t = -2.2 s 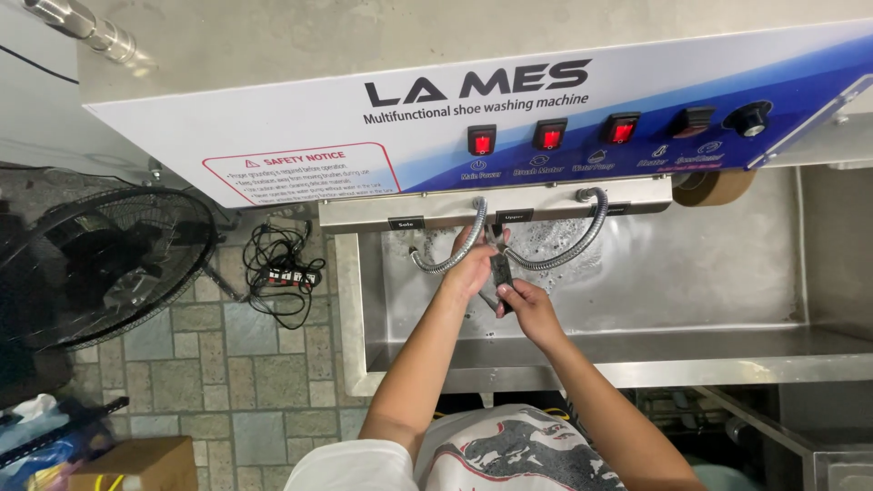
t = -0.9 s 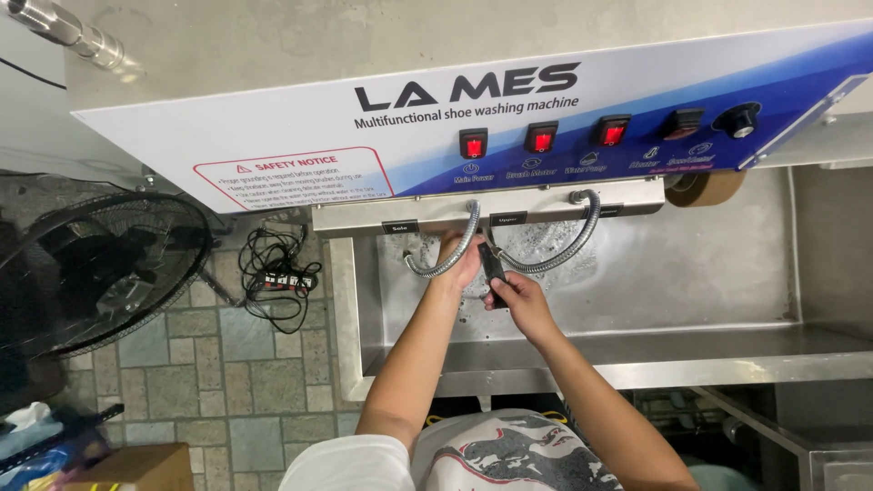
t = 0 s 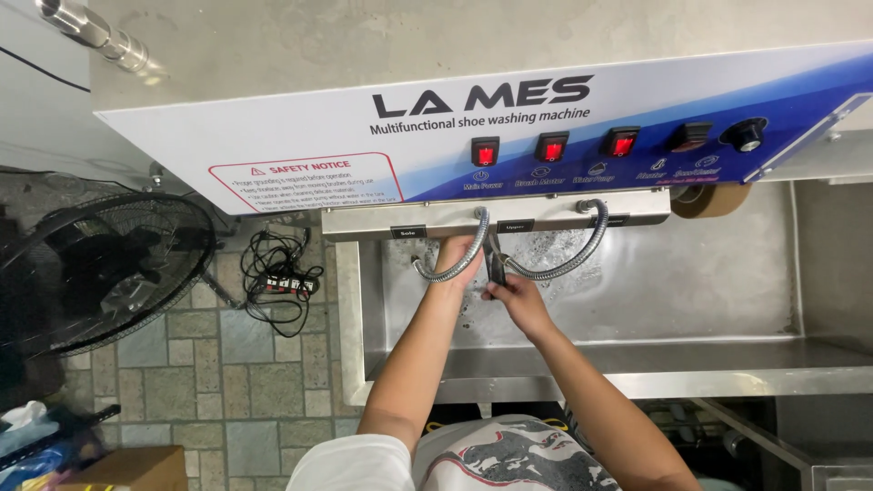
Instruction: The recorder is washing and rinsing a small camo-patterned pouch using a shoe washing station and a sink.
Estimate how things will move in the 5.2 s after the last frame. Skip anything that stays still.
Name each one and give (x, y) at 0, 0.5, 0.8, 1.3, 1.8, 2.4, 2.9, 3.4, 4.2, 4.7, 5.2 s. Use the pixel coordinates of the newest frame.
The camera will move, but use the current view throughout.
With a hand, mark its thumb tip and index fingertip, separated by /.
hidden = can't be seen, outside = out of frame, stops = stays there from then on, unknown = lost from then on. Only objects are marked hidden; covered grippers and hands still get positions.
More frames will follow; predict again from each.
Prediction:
small dark camo pouch: (494, 262) (497, 256) (494, 258) (493, 248) (492, 248) (491, 245) (494, 265) stops
left hand: (475, 231)/(472, 214) (480, 232)/(481, 220) (474, 230)/(473, 212) (478, 230)/(480, 217) (478, 235)/(483, 235) (481, 236)/(484, 241) (472, 223)/(469, 208) (473, 234)/(470, 212) stops
right hand: (491, 283)/(488, 286) (493, 276)/(489, 274) (491, 277)/(487, 280) (491, 263)/(489, 267) (491, 257)/(488, 263) (485, 245)/(484, 245) (490, 287)/(488, 288) (491, 282)/(487, 286) (488, 274)/(486, 284) (493, 275)/(489, 283) (492, 284)/(489, 292)

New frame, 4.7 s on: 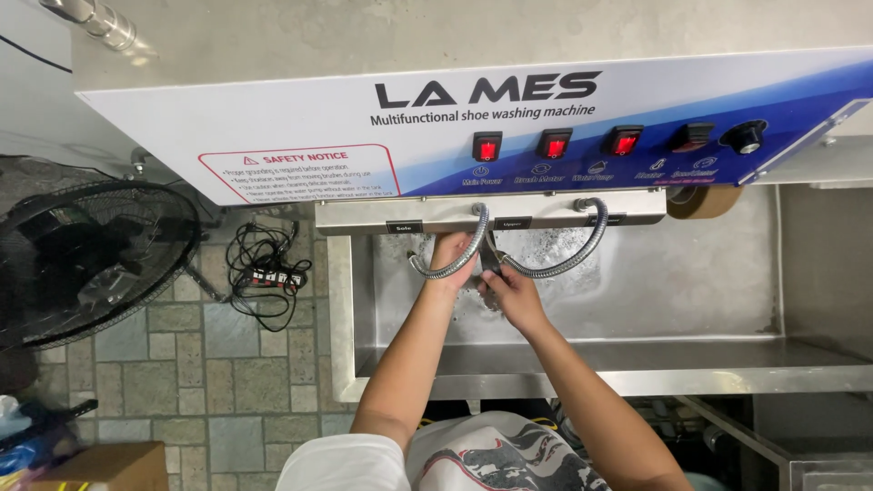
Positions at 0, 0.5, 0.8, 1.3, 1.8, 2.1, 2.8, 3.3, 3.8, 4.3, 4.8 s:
left hand: (468, 234)/(466, 211) (470, 235)/(468, 215) (476, 240)/(481, 230) (467, 235)/(461, 210) (469, 226)/(466, 208) (470, 223)/(469, 208) (468, 218)/(470, 208) (457, 212)/(465, 207) (464, 225)/(474, 221) (466, 220)/(473, 221) (449, 208)/(463, 202)
right hand: (488, 275)/(484, 283) (486, 284)/(483, 291) (486, 280)/(482, 286) (482, 278)/(478, 285) (484, 268)/(483, 269) (489, 277)/(487, 281) (490, 271)/(488, 276) (487, 259)/(484, 257) (479, 245)/(478, 248) (484, 253)/(478, 242) (488, 239)/(484, 232)

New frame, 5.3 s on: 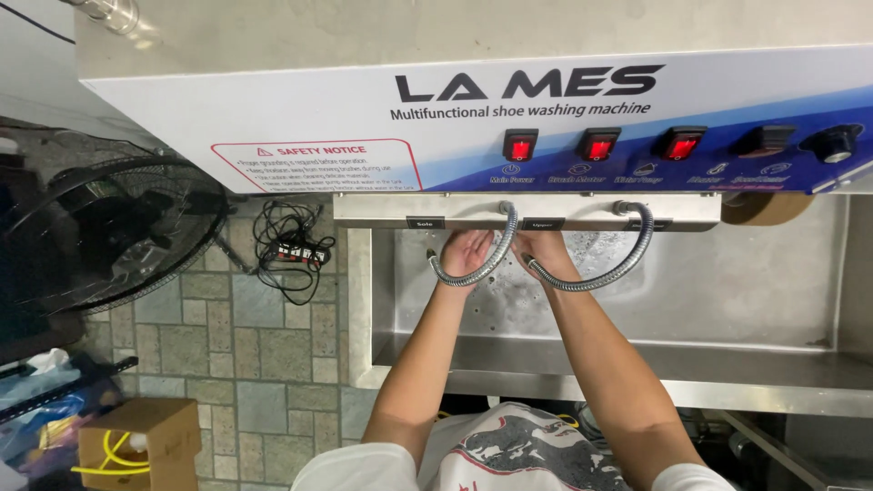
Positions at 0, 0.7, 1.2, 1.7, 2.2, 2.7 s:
small dark camo pouch: (509, 246) (506, 259) (514, 308) (448, 307) (486, 297) (537, 285)
left hand: (470, 229)/(476, 217) (459, 257)/(474, 252) (466, 289)/(454, 278) (438, 317)/(435, 299) (482, 312)/(482, 291) (522, 281)/(523, 268)
right hand: (514, 214)/(519, 194) (513, 283)/(506, 270) (546, 311)/(555, 311) (454, 319)/(458, 285) (489, 308)/(484, 301) (555, 289)/(542, 276)

